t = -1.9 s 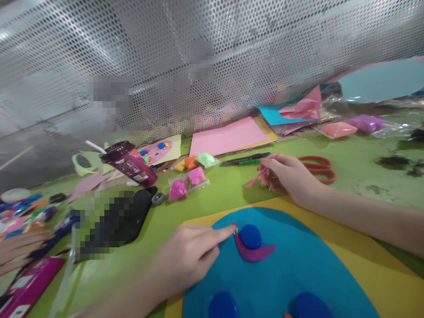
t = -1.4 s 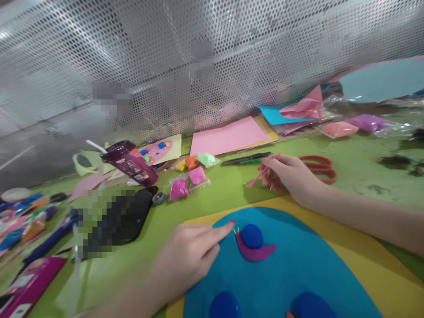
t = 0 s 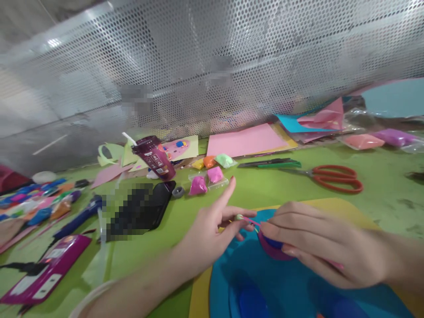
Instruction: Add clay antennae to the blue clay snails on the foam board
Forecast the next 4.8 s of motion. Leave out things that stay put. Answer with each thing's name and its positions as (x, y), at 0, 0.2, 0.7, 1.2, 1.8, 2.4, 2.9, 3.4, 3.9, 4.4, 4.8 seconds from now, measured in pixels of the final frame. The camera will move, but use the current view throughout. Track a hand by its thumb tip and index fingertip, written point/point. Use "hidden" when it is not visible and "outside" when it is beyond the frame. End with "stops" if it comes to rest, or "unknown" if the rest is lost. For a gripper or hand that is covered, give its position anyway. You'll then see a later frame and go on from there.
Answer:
pink plastic sculpting tool: (285, 239) (281, 239) (250, 222) (278, 227) (284, 200) (281, 198) (279, 200) (280, 201) (278, 202) (278, 204) (278, 192)
small light green clay piece: (239, 216) (238, 215) (237, 218) (235, 218) (237, 209) hidden hidden hidden (231, 197) (233, 199) (237, 197)
left hand: (217, 219)/(206, 176) (214, 221)/(207, 177) (224, 222)/(214, 182) (220, 224)/(211, 179) (198, 190)/(209, 183) (193, 205)/(211, 200) (195, 201)/(205, 195) (199, 203)/(205, 198) (200, 204)/(205, 198) (201, 201)/(205, 199) (196, 203)/(207, 198)
right hand: (260, 247)/(229, 228) (259, 250)/(227, 232) (261, 251)/(229, 235) (266, 240)/(241, 217) (246, 199)/(231, 197) (249, 197)/(235, 200) (249, 198)/(235, 202) (249, 200)/(235, 204) (250, 202)/(236, 207) (249, 203)/(236, 206) (247, 190)/(238, 196)

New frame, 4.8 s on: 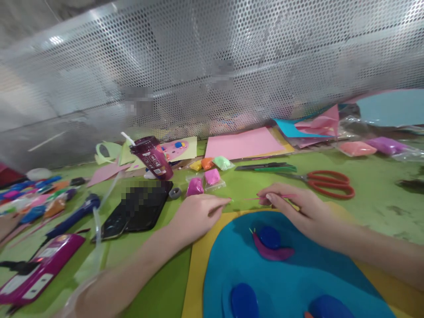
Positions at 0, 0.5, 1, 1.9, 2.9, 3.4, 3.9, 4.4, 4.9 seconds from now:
pink plastic sculpting tool: (272, 197) (272, 194) (273, 197) (234, 187) (232, 189) (235, 187) (239, 187) (243, 182) (238, 188)
small light green clay piece: (232, 201) (231, 205) (229, 205) (224, 206) (224, 206) (227, 203) stops
left hand: (192, 205)/(203, 200) (194, 210)/(203, 210) (195, 212)/(208, 210) (188, 213)/(186, 224) (187, 214)/(185, 224) (188, 214)/(188, 221) (188, 214)/(189, 221) (187, 212)/(191, 217) (191, 214)/(200, 214)
right hand: (242, 194)/(233, 199) (241, 191)/(236, 202) (240, 191)/(237, 203) (204, 179)/(208, 195) (204, 182)/(209, 197) (206, 179)/(211, 195) (210, 178)/(215, 191) (212, 177)/(216, 192) (210, 182)/(212, 195)

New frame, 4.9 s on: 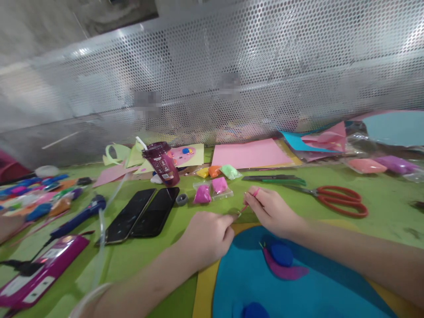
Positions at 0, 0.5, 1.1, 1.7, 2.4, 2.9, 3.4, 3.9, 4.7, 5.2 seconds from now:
pink plastic sculpting tool: (248, 201) (251, 203) (249, 205) (251, 205) (255, 191) (257, 190) stops
left hand: (198, 225)/(207, 226) (199, 226)/(210, 220) (199, 225)/(210, 219) (203, 226)/(211, 219) (203, 226)/(208, 222) (201, 223)/(213, 214) (202, 218)/(205, 214) (206, 216)/(208, 207) (201, 227)/(213, 215) (199, 228)/(210, 216)
right hand: (220, 193)/(221, 206) (221, 195)/(222, 209) (221, 195)/(223, 209) (219, 201)/(228, 216) (225, 181)/(228, 197) (227, 175)/(229, 188) (228, 175)/(230, 187) (230, 171)/(230, 182) (228, 174)/(229, 185) (226, 175)/(227, 186)

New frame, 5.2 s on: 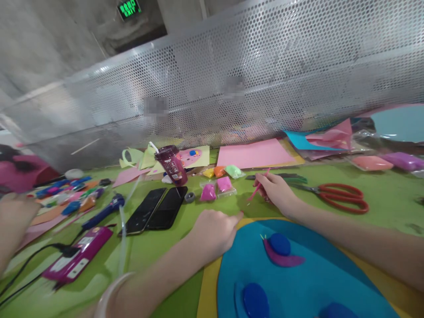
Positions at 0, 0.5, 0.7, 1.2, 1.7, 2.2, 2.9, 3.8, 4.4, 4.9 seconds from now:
pink plastic sculpting tool: (258, 185) (260, 187) (260, 187) (260, 186) (258, 189) (256, 189) (256, 183) (236, 252) (237, 252) (238, 255)
small light green clay piece: hidden hidden hidden (242, 214) (233, 259) (231, 281) (229, 269) (218, 252) stops
left hand: (203, 223)/(214, 212) (203, 220)/(214, 210) (202, 217)/(213, 207) (211, 211)/(214, 211) (200, 256)/(205, 251) (198, 272)/(205, 271) (197, 268)/(204, 265) (189, 252)/(196, 252) stops
right hand: (229, 174)/(230, 184) (228, 175)/(229, 185) (229, 175)/(230, 186) (228, 175)/(229, 186) (228, 176)/(229, 186) (228, 176)/(229, 185) (231, 170)/(230, 181) (209, 248)/(222, 276) (208, 250)/(223, 275) (212, 254)/(222, 279)

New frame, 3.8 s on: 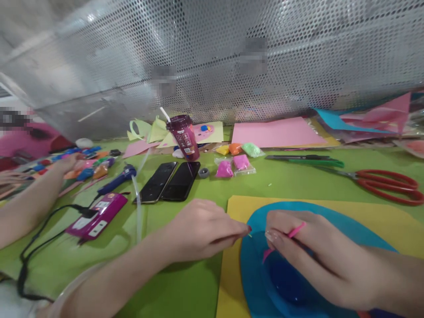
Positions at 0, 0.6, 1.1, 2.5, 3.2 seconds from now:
pink plastic sculpting tool: (285, 240) (286, 240) (287, 244) (291, 245) (291, 249)
right hand: (246, 231)/(264, 262) (245, 233)/(265, 262) (250, 238)/(264, 266) (254, 240)/(261, 262) (255, 245)/(262, 269)

